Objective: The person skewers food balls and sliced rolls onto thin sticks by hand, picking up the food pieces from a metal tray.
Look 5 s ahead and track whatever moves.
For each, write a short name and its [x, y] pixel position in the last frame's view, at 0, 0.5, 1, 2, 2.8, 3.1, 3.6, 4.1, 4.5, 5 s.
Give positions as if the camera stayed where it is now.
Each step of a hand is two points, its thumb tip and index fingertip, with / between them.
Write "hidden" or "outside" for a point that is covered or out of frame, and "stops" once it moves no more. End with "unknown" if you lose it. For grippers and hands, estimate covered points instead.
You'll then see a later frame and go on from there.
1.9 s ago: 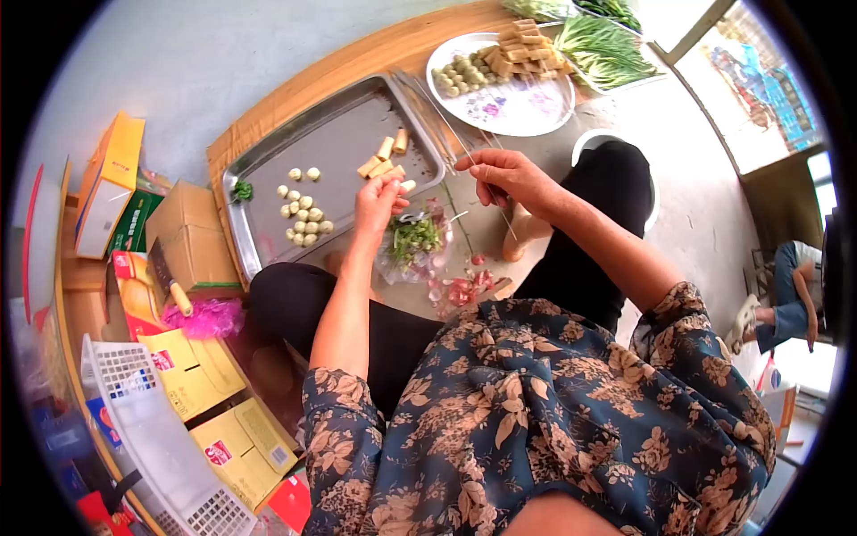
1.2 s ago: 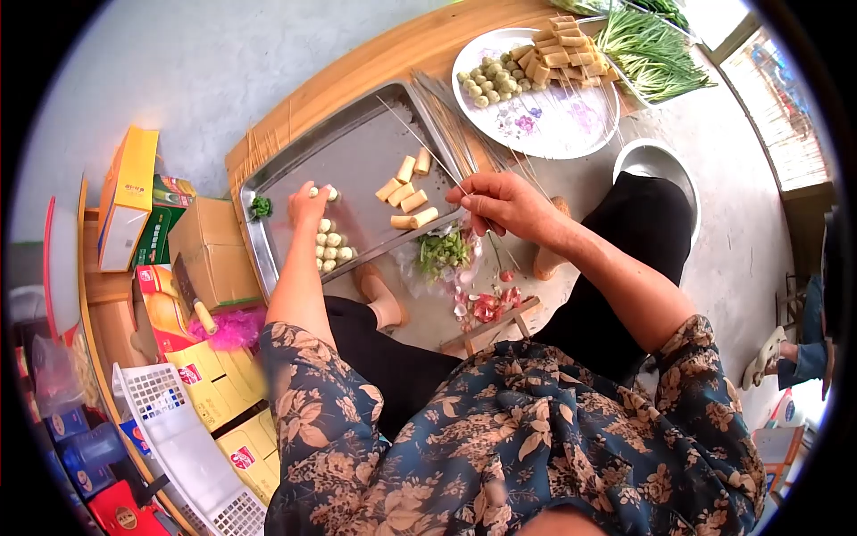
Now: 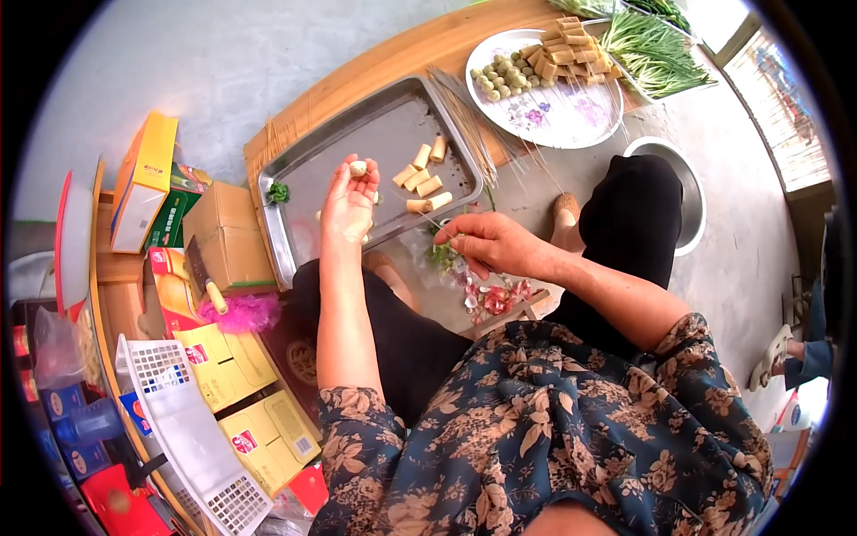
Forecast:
thin wooden skewer: [408, 205] [410, 203] [413, 204] [414, 200] [419, 194] [427, 191] [434, 176] [429, 188] [434, 193] [442, 204]
pale round food ball: [358, 167] [360, 165] [365, 164] [367, 161] [379, 157] [404, 160] [419, 156] [418, 167] [425, 173] [431, 184]
left hand: [345, 166]/[355, 159] [349, 164]/[358, 157] [354, 165]/[365, 160] [358, 161]/[365, 156] [367, 157]/[374, 150] [387, 157]/[399, 148] [330, 181]/[332, 177] [361, 198]/[362, 191] [375, 200]/[372, 186] [385, 211]/[383, 194]
right hand: [457, 243]/[442, 246] [458, 242]/[443, 246] [457, 238]/[444, 244] [458, 236]/[444, 242] [452, 227]/[437, 232] [451, 213]/[436, 219] [458, 203]/[443, 210] [459, 215]/[447, 223] [456, 222]/[447, 229] [463, 232]/[453, 237]

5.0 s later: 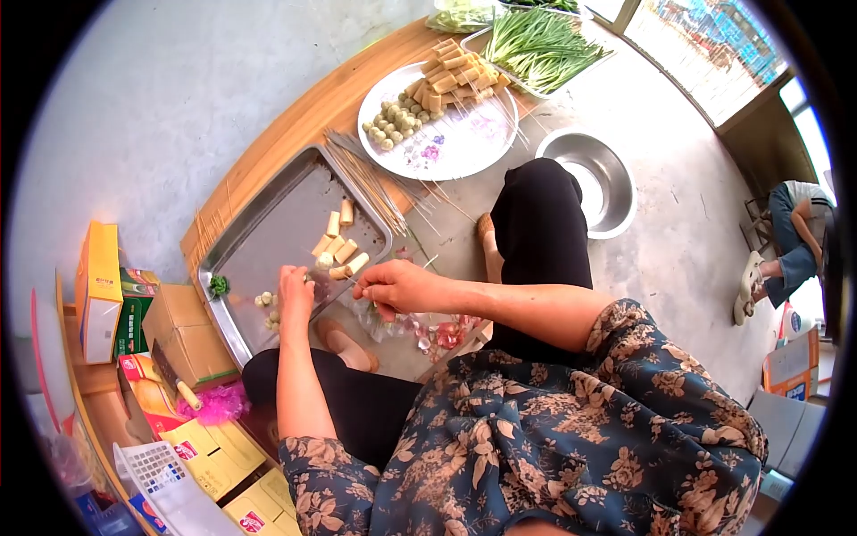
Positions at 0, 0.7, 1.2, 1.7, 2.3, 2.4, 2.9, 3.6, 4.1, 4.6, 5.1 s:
thin wooden skewer: [343, 273] [339, 276] [329, 289] [337, 281] [334, 282] [334, 282] [334, 281] [334, 280] [336, 275] [337, 267] [335, 268]
pale round food ball: [325, 260] [322, 263] [314, 280] [323, 271] [320, 273] [319, 273] [319, 272] [320, 270] [321, 264] [322, 250] [320, 255]
pale round food ball: [305, 277] [291, 248] [278, 248] [282, 251] [284, 245] [284, 246] [283, 246] [284, 245] [292, 243] [311, 243] [309, 247]
left hand: [309, 284]/[303, 268] [288, 253]/[287, 244] [267, 253]/[272, 247] [273, 254]/[279, 250] [274, 250]/[282, 245] [274, 250]/[282, 244] [273, 250]/[279, 244] [275, 248]/[281, 242] [283, 247]/[288, 238] [301, 245]/[306, 236] [316, 280]/[310, 268]
right hand: [367, 294]/[362, 299] [365, 295]/[359, 303] [361, 310]/[358, 317] [367, 299]/[362, 306] [365, 302]/[361, 309] [364, 302]/[361, 309] [365, 302]/[359, 308] [364, 301]/[360, 308] [363, 295]/[360, 303] [360, 281]/[353, 290] [360, 284]/[354, 292]

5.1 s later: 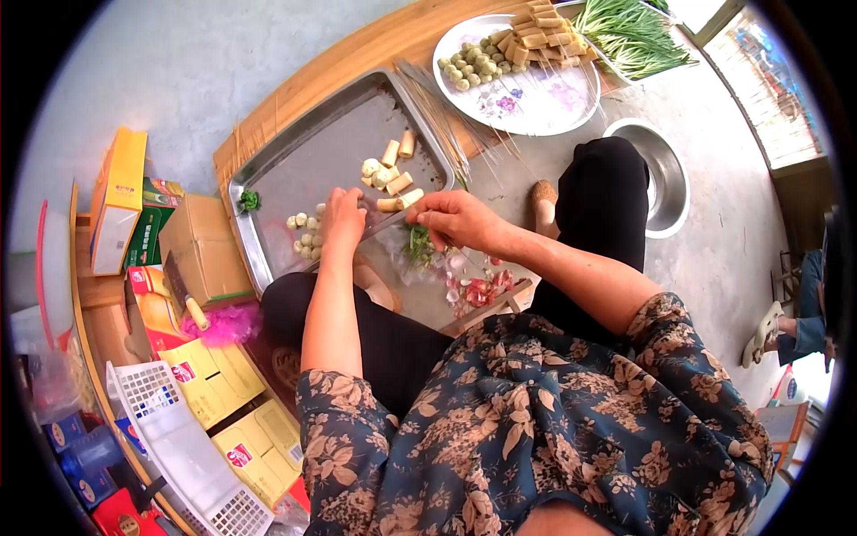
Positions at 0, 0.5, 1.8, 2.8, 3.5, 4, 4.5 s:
thin wooden skewer: [395, 196] [391, 206] [419, 141] [403, 168] [384, 217] [388, 209] [388, 207]
pale round food ball: [382, 178] [376, 193] [407, 118] [388, 145] [371, 206] [373, 195] [374, 195]
pale round food ball: [371, 167] [364, 184] [398, 106] [376, 132] [356, 194] [358, 185] [360, 185]
pale round food ball: hidden [344, 148] hidden [309, 145] [314, 164] [328, 159] [329, 158]
left hand: [360, 208]/[356, 195] [325, 173]/[326, 162] [310, 156]/[302, 141] [302, 143]/[305, 137] [298, 163]/[303, 156] [312, 156]/[319, 149] [315, 156]/[320, 148]
right hand: [420, 217]/[410, 224] [423, 231]/[417, 240] [442, 168]/[430, 177] [429, 192]/[413, 200] [423, 247]/[410, 253] [426, 241]/[413, 248] [425, 240]/[411, 247]

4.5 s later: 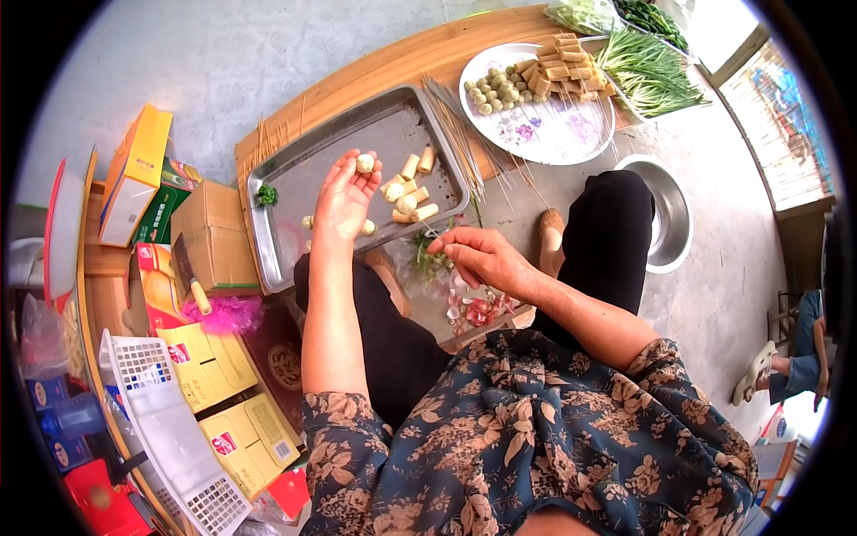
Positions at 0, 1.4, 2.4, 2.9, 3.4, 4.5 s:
thin wooden skewer: [418, 216] [421, 208] [426, 203] [426, 201] [427, 201] [429, 214]
pale round food ball: [406, 202] [408, 186] [411, 183] [413, 183] [414, 183] [421, 199]
pale round food ball: [394, 192] [399, 174] [401, 170] [403, 169] [403, 170] [411, 187]
pale round food ball: [364, 163] [388, 162] [391, 157] [392, 157] [394, 159] [399, 175]
left hand: [351, 159]/[356, 153] [394, 159]/[402, 152] [401, 160]/[407, 150] [404, 160]/[408, 151] [402, 160]/[408, 150] [369, 173]/[367, 168]
right hand: [449, 250]/[435, 255] [440, 232]/[429, 233] [443, 225]/[433, 231] [441, 222]/[430, 228] [440, 221]/[430, 228] [450, 236]/[440, 244]

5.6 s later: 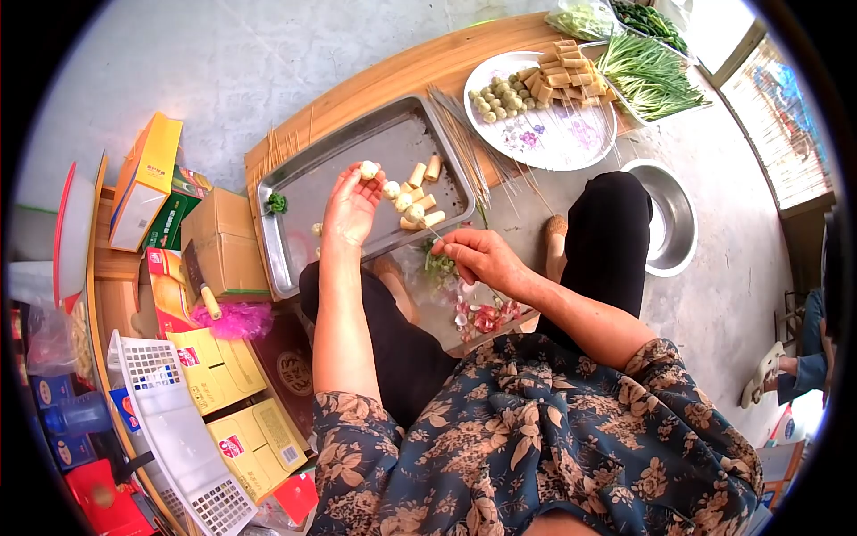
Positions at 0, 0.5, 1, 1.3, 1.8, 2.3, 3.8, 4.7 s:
thin wooden skewer: [424, 224] [425, 225] [427, 224] [428, 222] [429, 220] [429, 220] [451, 192] [540, 114]
pale round food ball: [415, 213] [414, 213] [416, 211] [417, 209] [419, 207] [418, 206] [443, 178] [531, 101]
pale round food ball: [403, 201] [404, 203] [406, 199] [406, 197] [408, 195] [406, 193] [435, 166] [525, 93]
pale round food ball: [391, 189] [392, 191] [394, 188] [394, 186] [396, 182] [395, 178] [426, 154] [521, 85]
pale round food ball: [368, 170] [369, 169] [379, 172] [382, 171] [385, 170] [383, 167] [416, 143] [517, 79]
left hand: [357, 171]/[361, 165] [357, 170]/[361, 165] [367, 172]/[369, 164] [372, 173]/[373, 165] [374, 171]/[377, 162] [371, 163]/[394, 156] [370, 159]/[392, 155] [390, 166]/[401, 161]

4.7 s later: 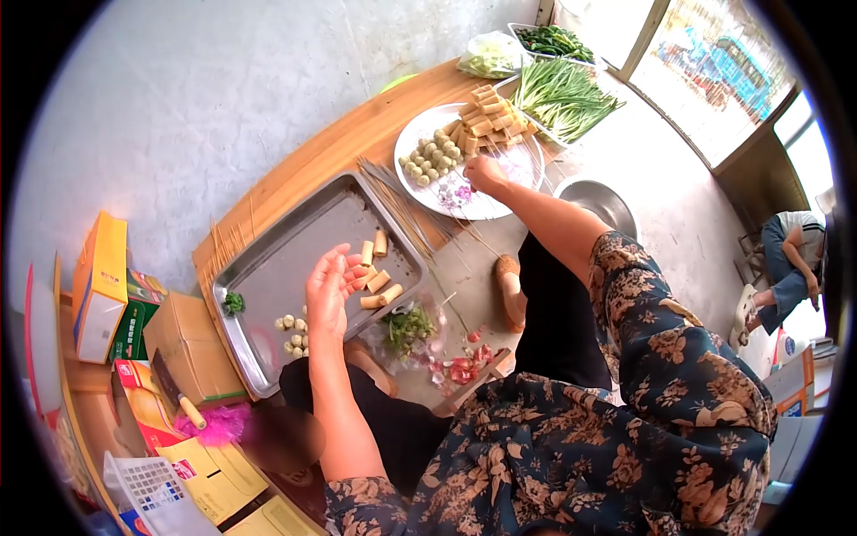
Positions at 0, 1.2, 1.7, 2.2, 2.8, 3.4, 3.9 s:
thin wooden skewer: hidden hidden [420, 221] [416, 226] [400, 330] [389, 288] [386, 236]
left hand: [338, 256]/[346, 248] [326, 248]/[335, 252] [326, 252]/[336, 253] [330, 254]/[339, 254] [310, 259]/[323, 256] [352, 255]/[366, 255] [294, 289]/[290, 286]
right hand: [466, 171]/[467, 176] [438, 252]/[444, 251] [437, 246]/[443, 244] [434, 253]/[438, 259] [438, 347]/[438, 355] [413, 306]/[406, 314] [422, 276]/[419, 286]

